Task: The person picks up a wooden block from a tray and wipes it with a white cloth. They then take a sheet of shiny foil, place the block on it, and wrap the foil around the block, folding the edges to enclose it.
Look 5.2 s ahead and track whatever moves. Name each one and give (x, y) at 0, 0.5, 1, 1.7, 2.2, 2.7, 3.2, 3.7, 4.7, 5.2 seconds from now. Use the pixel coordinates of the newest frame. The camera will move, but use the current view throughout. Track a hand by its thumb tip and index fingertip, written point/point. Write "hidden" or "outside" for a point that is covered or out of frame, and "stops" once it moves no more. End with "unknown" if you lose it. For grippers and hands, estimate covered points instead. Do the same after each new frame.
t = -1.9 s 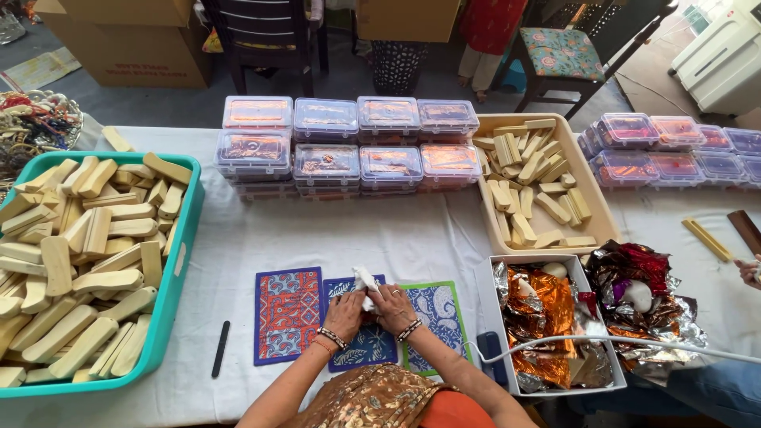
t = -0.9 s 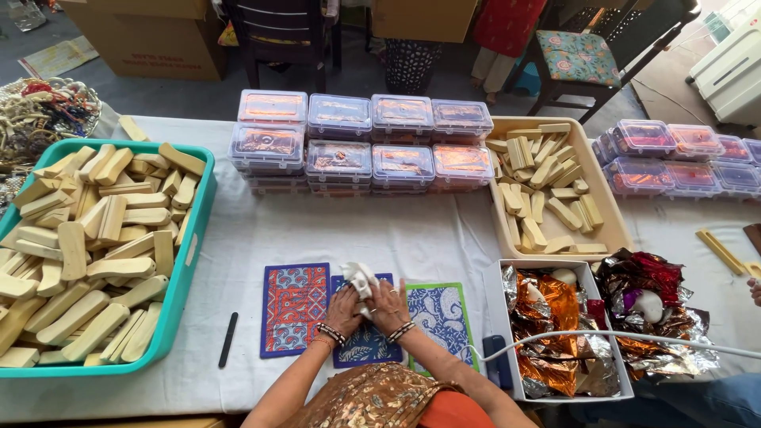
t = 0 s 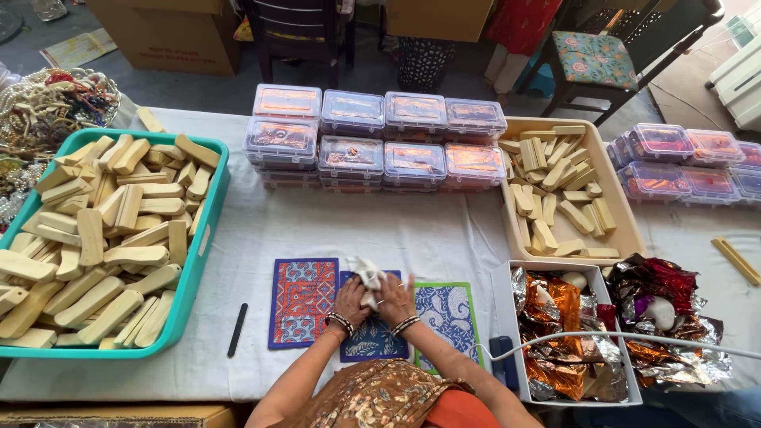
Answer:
white cloth: (367, 279) (379, 269) (388, 267) (380, 271) (438, 267) (444, 280) (444, 280) (444, 280) (431, 270) (442, 280)
pale wooden block: hidden (373, 294) (380, 293) (374, 294) (384, 291) (394, 302) (397, 274) (385, 290) (382, 289) (374, 291)
left hand: (369, 306)/(368, 281) (375, 304)/(368, 281) (376, 304)/(368, 281) (375, 304)/(369, 279) (376, 304)/(370, 280) (386, 303)/(390, 287) (366, 298)/(350, 271) (359, 306)/(349, 279) (372, 297)/(363, 282) (371, 296)/(363, 281)
right hand: (373, 291)/(376, 276) (382, 281)/(386, 272) (397, 285)/(404, 266) (389, 287)/(393, 269) (445, 288)/(454, 276) (384, 314)/(396, 269) (380, 292)/(389, 270) (374, 302)/(383, 281) (421, 271)/(435, 249) (377, 305)/(374, 274)

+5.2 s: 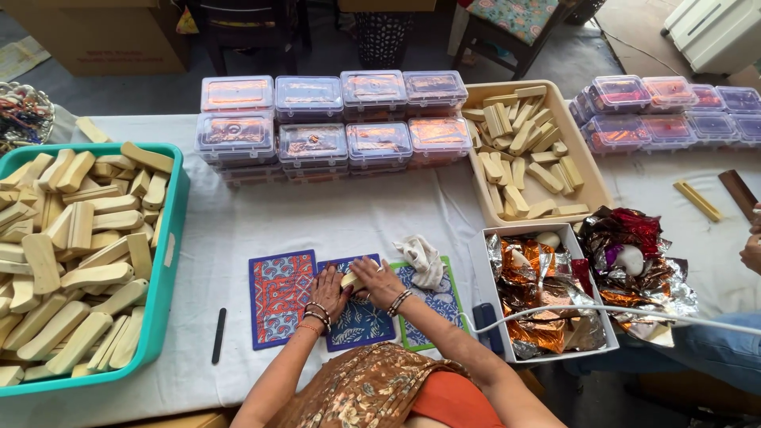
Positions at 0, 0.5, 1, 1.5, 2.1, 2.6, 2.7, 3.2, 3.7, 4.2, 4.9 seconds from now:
pale wooden block: (353, 279) (353, 281) (364, 279) (363, 277) (364, 276) (365, 278) (365, 278) (364, 275) (358, 280) (358, 277) (356, 255)
orange and silver foil sheet: (528, 262) (528, 262) (528, 262) (528, 262) (547, 265) (558, 270) (563, 270) (537, 199) (362, 234) (360, 233) (350, 232)
left hand: (351, 285)/(341, 271) (353, 293)/(348, 268) (351, 288)/(348, 269) (351, 287)/(347, 269) (352, 288)/(348, 269) (352, 288)/(349, 268) (352, 288)/(349, 268) (350, 285)/(346, 267) (347, 288)/(344, 268) (351, 289)/(346, 263) (343, 270)/(335, 251)
right hand: (358, 293)/(350, 263) (358, 291)/(352, 265) (464, 239)/(467, 231) (509, 254)/(514, 254) (551, 275)/(563, 273) (579, 277)/(582, 279) (592, 278)/(595, 282) (545, 232)/(545, 226) (370, 272)/(366, 268) (365, 268)/(363, 263) (349, 292)/(344, 281)

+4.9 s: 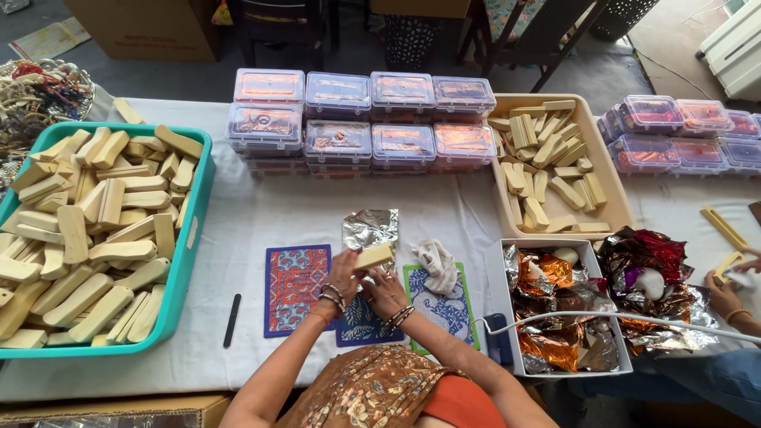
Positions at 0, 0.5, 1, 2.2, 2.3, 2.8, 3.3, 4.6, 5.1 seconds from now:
white cloth: (436, 265) (436, 265) (479, 265) (466, 260) stops
pale wooden block: (373, 256) (382, 273) (382, 274) (369, 276) (369, 277) hidden hidden hidden hidden
orange and silver foil sheet: (370, 232) (370, 237) (371, 238) (370, 239) (370, 239) (370, 238) (370, 238) (370, 251) (370, 250)
left hand: (359, 269)/(353, 249) (366, 283)/(367, 261) (369, 287)/(371, 264) (360, 290)/(367, 282) (361, 287)/(368, 274) (364, 286)/(371, 279) (364, 284)/(371, 276) (359, 287)/(364, 264) (359, 287)/(365, 263)
right hand: (364, 292)/(360, 280) (376, 293)/(378, 286) (439, 262)/(446, 252) (377, 283)/(372, 264) (377, 284)/(371, 265) (381, 285)/(373, 264) (374, 295)/(373, 263) (376, 273)/(374, 265) (376, 270)/(379, 260)

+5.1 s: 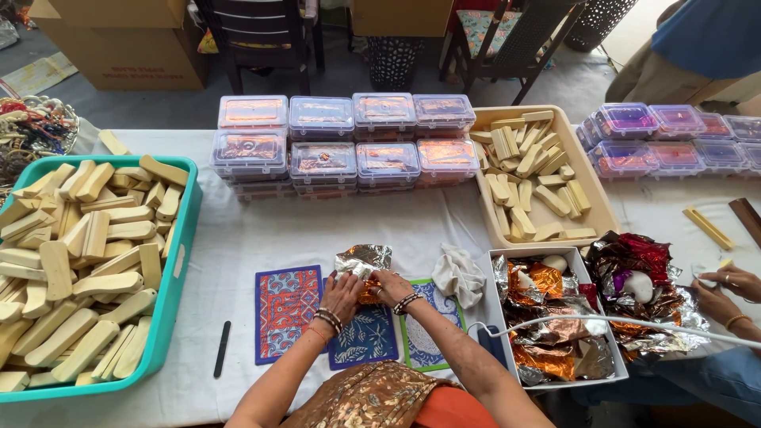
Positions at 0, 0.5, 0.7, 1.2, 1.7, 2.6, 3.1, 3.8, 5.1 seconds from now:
orange and silver foil sheet: (364, 267) (364, 267) (364, 267) (369, 273) (366, 274) (360, 281) stops
left hand: (355, 306)/(359, 281) (354, 303)/(360, 285) (354, 299)/(359, 279) (353, 302)/(361, 283) (351, 302)/(360, 283) (351, 303)/(352, 289) (353, 286)/(348, 277) (347, 265)/(335, 248) (354, 303)/(354, 284)

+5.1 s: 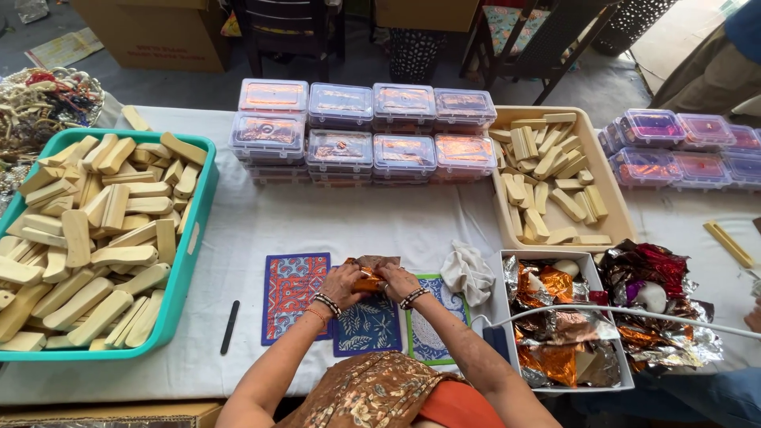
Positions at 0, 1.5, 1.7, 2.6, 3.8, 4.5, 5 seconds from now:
right hand: (380, 283)/(378, 271) (378, 300)/(374, 280) (381, 300)/(374, 282) (384, 301)/(377, 283) (378, 284)/(373, 275) (378, 298)/(375, 270) (376, 298)/(376, 277)

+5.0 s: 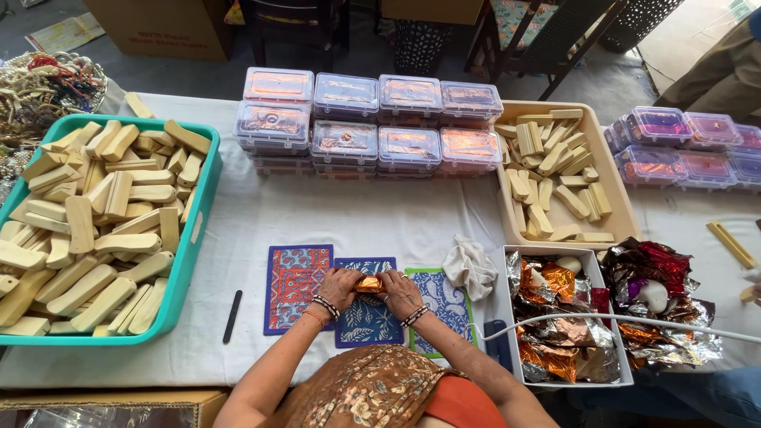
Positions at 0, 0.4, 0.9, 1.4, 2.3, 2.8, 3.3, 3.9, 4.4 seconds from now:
orange and silver foil sheet: (370, 283) (368, 284) (369, 276) (369, 275) (421, 215) (482, 193) (490, 189) (488, 192) (492, 196)
left hand: (355, 291)/(362, 275) (358, 288)/(362, 275) (358, 278)/(359, 267) (358, 288)/(362, 273) (355, 289)/(350, 265) stops
right hand: (378, 295)/(378, 273) (378, 288)/(379, 277) (382, 277)/(385, 269) (376, 284)/(376, 273) (427, 235)/(439, 223) (475, 211)/(491, 202) (481, 205)/(496, 202) (479, 208)/(496, 201) (445, 244)/(459, 240)

